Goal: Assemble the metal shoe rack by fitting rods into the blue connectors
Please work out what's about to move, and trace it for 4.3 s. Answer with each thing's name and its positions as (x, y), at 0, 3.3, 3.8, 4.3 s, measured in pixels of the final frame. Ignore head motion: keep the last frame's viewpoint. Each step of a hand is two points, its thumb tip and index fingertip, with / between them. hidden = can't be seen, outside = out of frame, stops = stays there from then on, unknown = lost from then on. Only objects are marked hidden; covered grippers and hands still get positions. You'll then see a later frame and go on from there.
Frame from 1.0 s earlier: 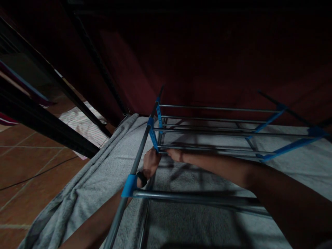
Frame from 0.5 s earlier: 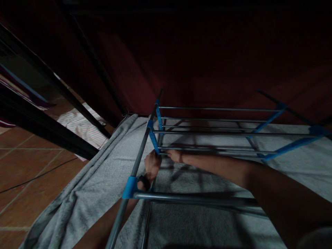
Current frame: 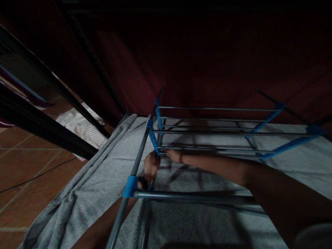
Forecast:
metal shoe rack with blue connectors: (207, 149) (212, 159) (217, 162) (218, 173)
left hand: (156, 157)/(158, 157) (164, 164)/(161, 153) (159, 159)/(157, 154) (141, 215)/(138, 198)

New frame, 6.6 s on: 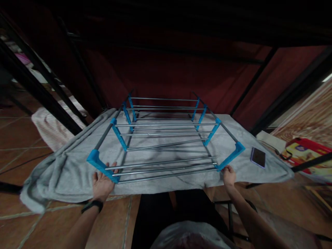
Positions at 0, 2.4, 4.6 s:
metal shoe rack with blue connectors: (164, 136) (166, 135) (161, 129)
left hand: (114, 174)/(115, 165) (123, 152)/(120, 144) (126, 146)/(126, 143)
right hand: (225, 169)/(223, 167) (187, 170)/(181, 174) (135, 146)/(133, 146)

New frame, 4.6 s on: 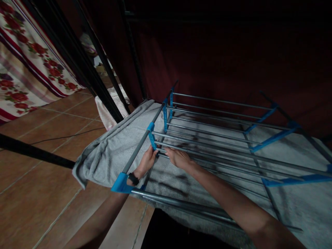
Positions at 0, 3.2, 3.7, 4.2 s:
metal shoe rack with blue connectors: (210, 151) (225, 156) stops
silver metal rod: (220, 177) (201, 168) (201, 173) (198, 182)
left hand: (158, 151)/(158, 147) (139, 159)/(138, 150) (93, 194)/(90, 181) (148, 193)/(165, 178)
right hand: (167, 155)/(165, 153) (254, 194)/(247, 188) (250, 195)/(240, 193) (255, 210)/(254, 212)

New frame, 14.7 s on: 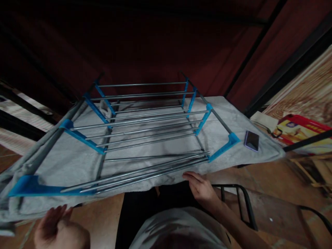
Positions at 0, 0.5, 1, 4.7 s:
silver metal rod: (155, 157) (152, 159) (151, 157) (129, 183)
right hand: (192, 181)/(182, 176) (160, 154)/(158, 154) (158, 157)/(155, 157) (158, 182)/(136, 176)

